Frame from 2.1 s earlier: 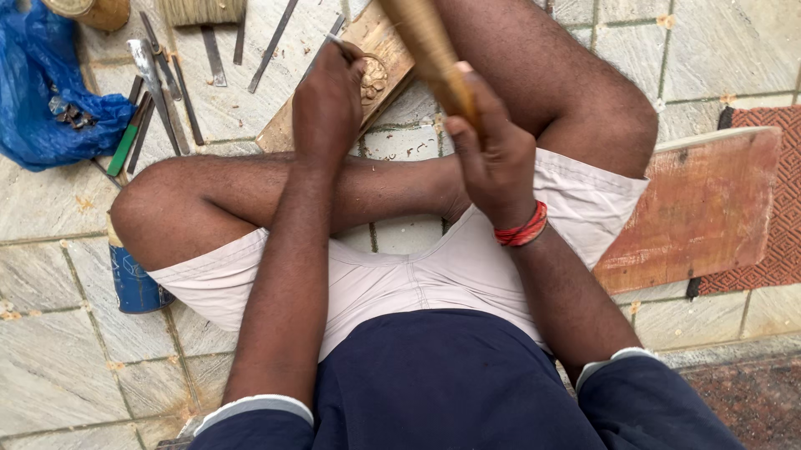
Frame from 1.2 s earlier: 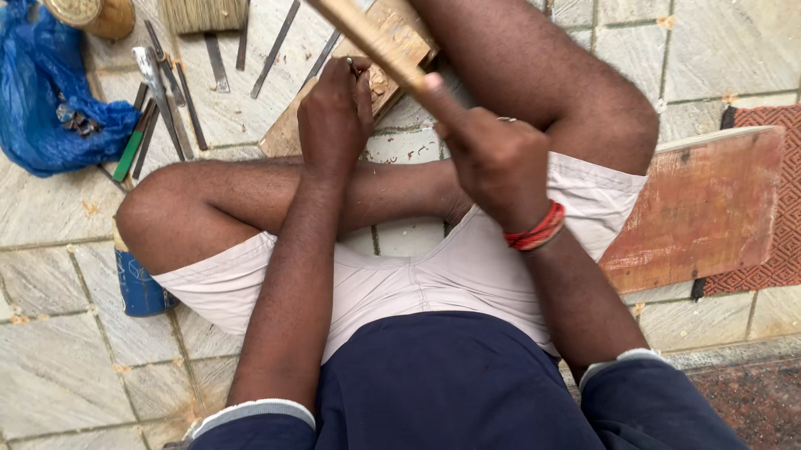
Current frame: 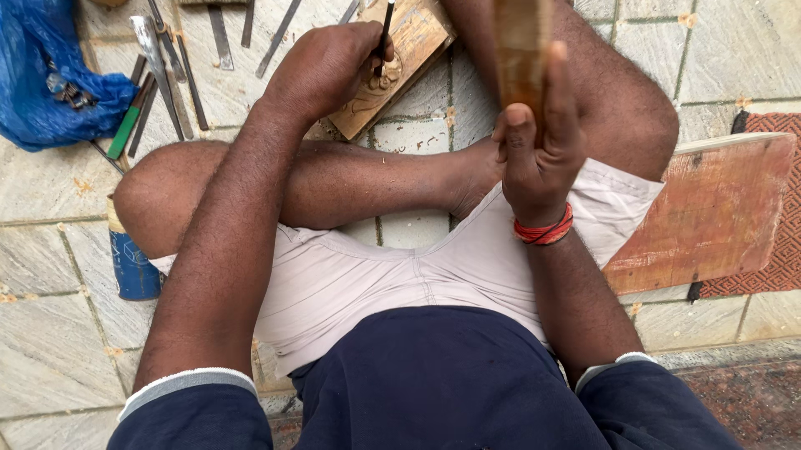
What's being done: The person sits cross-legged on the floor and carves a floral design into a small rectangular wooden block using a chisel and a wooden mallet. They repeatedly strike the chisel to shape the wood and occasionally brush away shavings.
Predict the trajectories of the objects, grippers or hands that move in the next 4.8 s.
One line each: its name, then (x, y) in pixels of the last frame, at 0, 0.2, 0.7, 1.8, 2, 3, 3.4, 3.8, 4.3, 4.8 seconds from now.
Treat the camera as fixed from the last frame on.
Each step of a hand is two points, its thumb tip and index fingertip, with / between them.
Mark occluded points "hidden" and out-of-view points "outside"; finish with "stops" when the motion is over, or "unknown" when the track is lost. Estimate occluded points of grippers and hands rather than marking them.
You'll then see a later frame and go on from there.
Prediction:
flat wooden mallet stick: (521, 50) (414, 28) (496, 32) (499, 45) (539, 42) outside outside outside outside outside
slim dark metal chisel: (384, 35) (384, 45) (386, 46) (344, 39) (340, 34) (280, 48) stops
thin long-handled paintbrush: hidden hidden hidden hidden hidden outside outside outside outside (392, 29)
left hand: (376, 55)/(380, 52) (375, 56)/(375, 60) (369, 62)/(376, 55) (370, 50)/(361, 52) (353, 22)/(349, 24) outside outside outside outside outside
right hand: (517, 110)/(559, 54) (455, 115)/(466, 63) (488, 100)/(528, 47) (490, 109)/(522, 46) (516, 93)/(553, 34) outside outside outside outside (386, 54)/(385, 34)

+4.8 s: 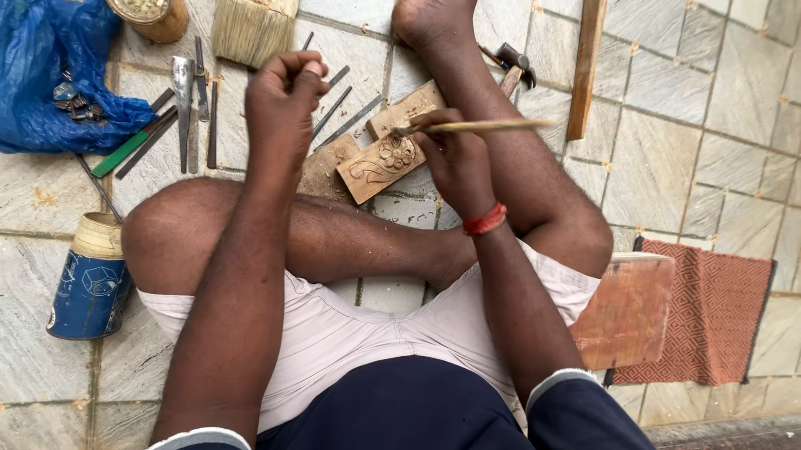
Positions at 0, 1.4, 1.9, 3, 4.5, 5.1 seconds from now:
thin long-handled paintbrush: (473, 126) (488, 133) (450, 102) (599, 101) (581, 82) (581, 82)
wide cream-handled paintbrush: (255, 21) (255, 21) (255, 21) outside (430, 143) (410, 164)
left hand: (318, 69)/(320, 61) (321, 71)/(323, 64) (322, 67)/(324, 61) (290, 23)/outside (247, 62)/(240, 44) (246, 55)/(243, 37)
right hand: (417, 139)/(420, 125) (425, 124)/(432, 124) (405, 117)/(417, 112) (568, 113)/(575, 123) (434, 144)/(444, 128) (409, 166)/(425, 135)

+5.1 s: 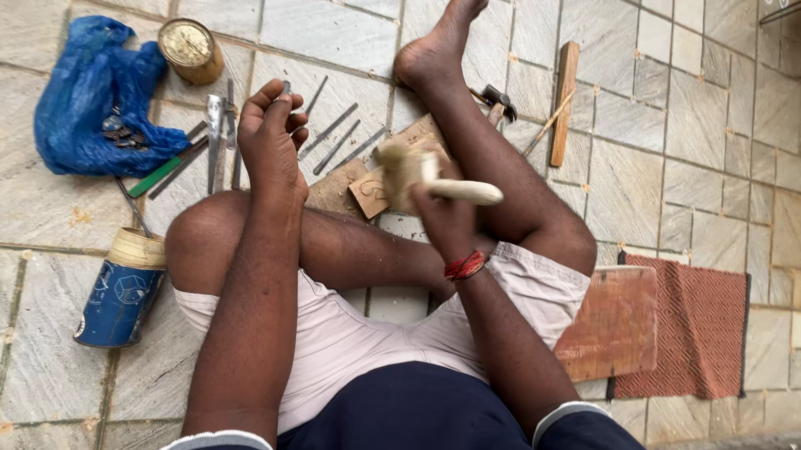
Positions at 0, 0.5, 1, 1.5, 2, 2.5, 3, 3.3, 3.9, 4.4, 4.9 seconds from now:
flat wooden mallet stick: (563, 104) (563, 104) (563, 104) (563, 104) (563, 104) (560, 97) (591, 87) (621, 92) (576, 117) (577, 134) (564, 156)
slim dark metal chisel: (337, 146) (337, 146) (337, 146) (337, 146) (337, 146) (337, 146) (337, 146) (357, 133) (393, 146) (409, 158) (423, 170)
wide cream-handled paintbrush: (419, 179) (423, 186) (435, 174) (452, 163) (254, 32) (234, 17) (259, 19) (259, 19) (259, 19) (259, 19) hidden
left hand: (284, 99)/(281, 87) (289, 102)/(286, 88) (292, 108)/(289, 94) (414, 175)/(395, 133) (250, 36)/(211, 29) (240, 50)/(225, 30) (348, 150)/(332, 150) (333, 148)/(318, 140) (361, 134)/(351, 123) (486, 215)/(479, 214) (491, 206)/(473, 209)
right hand: (416, 183)/(428, 158) (425, 187)/(430, 159) (450, 165)/(450, 152) (457, 162)/(460, 153) (544, 133)/(567, 128) (540, 151)/(556, 153) (585, 111)/(564, 131) (612, 109)/(574, 108) (557, 164)/(519, 167) (535, 217)/(515, 212) (537, 234)/(505, 235)

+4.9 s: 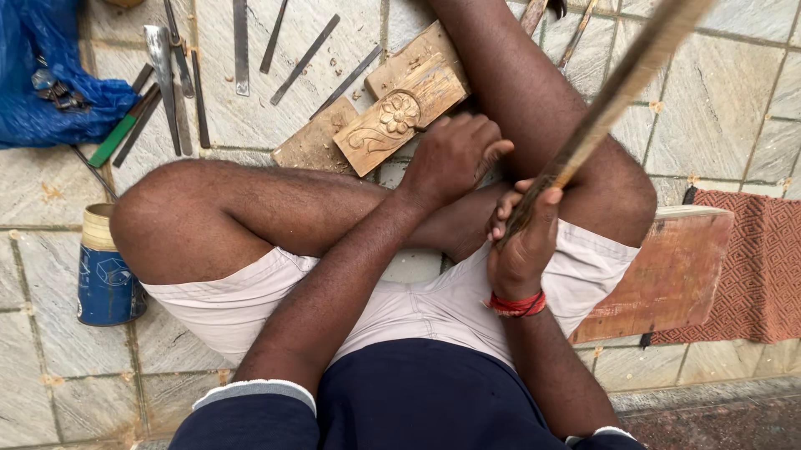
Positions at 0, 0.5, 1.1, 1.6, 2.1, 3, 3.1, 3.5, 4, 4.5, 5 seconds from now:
flat wooden mallet stick: (616, 98) (597, 103) (557, 106) (579, 104) (519, 84) (522, 96) (555, 99) (500, 88) (544, 94) (570, 87) (568, 93)
slim dark metal chisel: (396, 108) (421, 124) stops
left hand: (510, 144)/(489, 144) (497, 139)/(490, 142) (496, 137)/(487, 142) (496, 136)/(485, 143) (493, 134)/(482, 142) (494, 129)/(485, 139) (495, 128)/(486, 141) (496, 129)/(488, 140) (499, 131)/(490, 139) (501, 128)/(492, 137) (495, 117)/(491, 130)
right hand: (563, 195)/(523, 187) (554, 197)/(527, 175) (522, 188)/(556, 154) (519, 188)/(550, 155) (498, 189)/(524, 152) (506, 191)/(539, 152) (525, 190)/(562, 156) (504, 187)/(539, 151) (522, 184)/(559, 147) (538, 188)/(575, 153) (539, 180)/(578, 147)

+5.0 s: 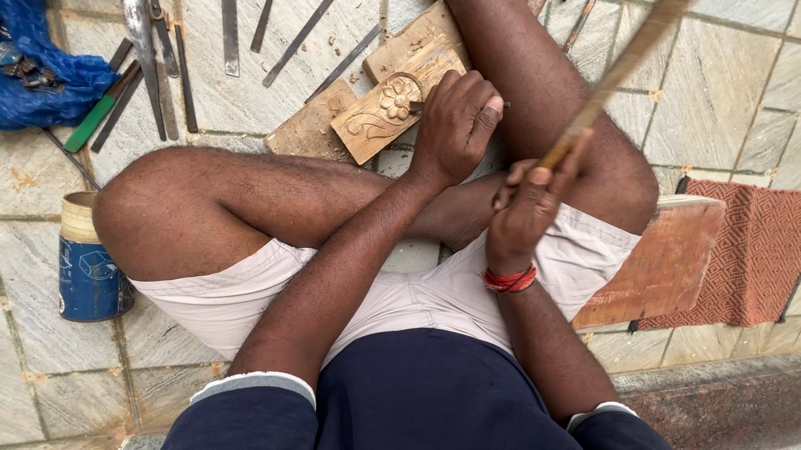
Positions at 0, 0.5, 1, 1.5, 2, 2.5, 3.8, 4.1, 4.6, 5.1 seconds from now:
flat wooden mallet stick: (611, 81) (618, 79) (528, 60) (600, 78) (536, 70) (604, 84) (603, 77) (620, 84) (607, 87) (524, 64)
left hand: (496, 100)/(490, 112) (501, 103)/(491, 114) (495, 98)/(488, 108) (502, 109)/(493, 124) (500, 111)/(492, 123) (498, 114)/(491, 125) (502, 121)/(491, 134) (498, 111)/(491, 124) stops
right hand: (539, 168)/(580, 133) (545, 168)/(581, 135) (513, 163)/(543, 124) (532, 179)/(568, 141) (513, 168)/(540, 133) (535, 176)/(563, 135) (537, 178)/(572, 140) (547, 185)/(582, 146) (529, 182)/(567, 144) (505, 172)/(535, 130)

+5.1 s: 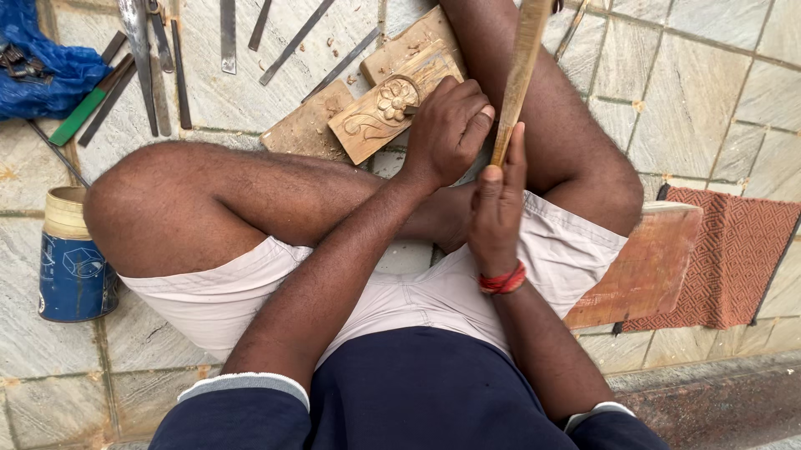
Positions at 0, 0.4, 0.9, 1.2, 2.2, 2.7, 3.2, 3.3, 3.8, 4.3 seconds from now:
flat wooden mallet stick: (522, 65) (571, 81) (640, 94) (629, 93) (598, 76) (631, 83) (602, 80) (529, 66) (585, 80) (521, 70)
left hand: (490, 107)/(485, 121) (490, 109)/(482, 122) (487, 105)/(481, 118) (481, 101)/(476, 116) (501, 124)/(488, 131) (505, 109)/(487, 122) (502, 106)/(487, 119) (500, 102)/(485, 117) (507, 84)/(491, 97) (501, 61)/(490, 74)
right hand: (501, 171)/(530, 130) (522, 165)/(553, 126) (540, 181)/(576, 147) (528, 184)/(568, 148) (549, 166)/(574, 130) (555, 174)/(587, 140) (526, 164)/(554, 131) (509, 160)/(528, 125) (542, 163)/(562, 128) (523, 150)/(543, 113)

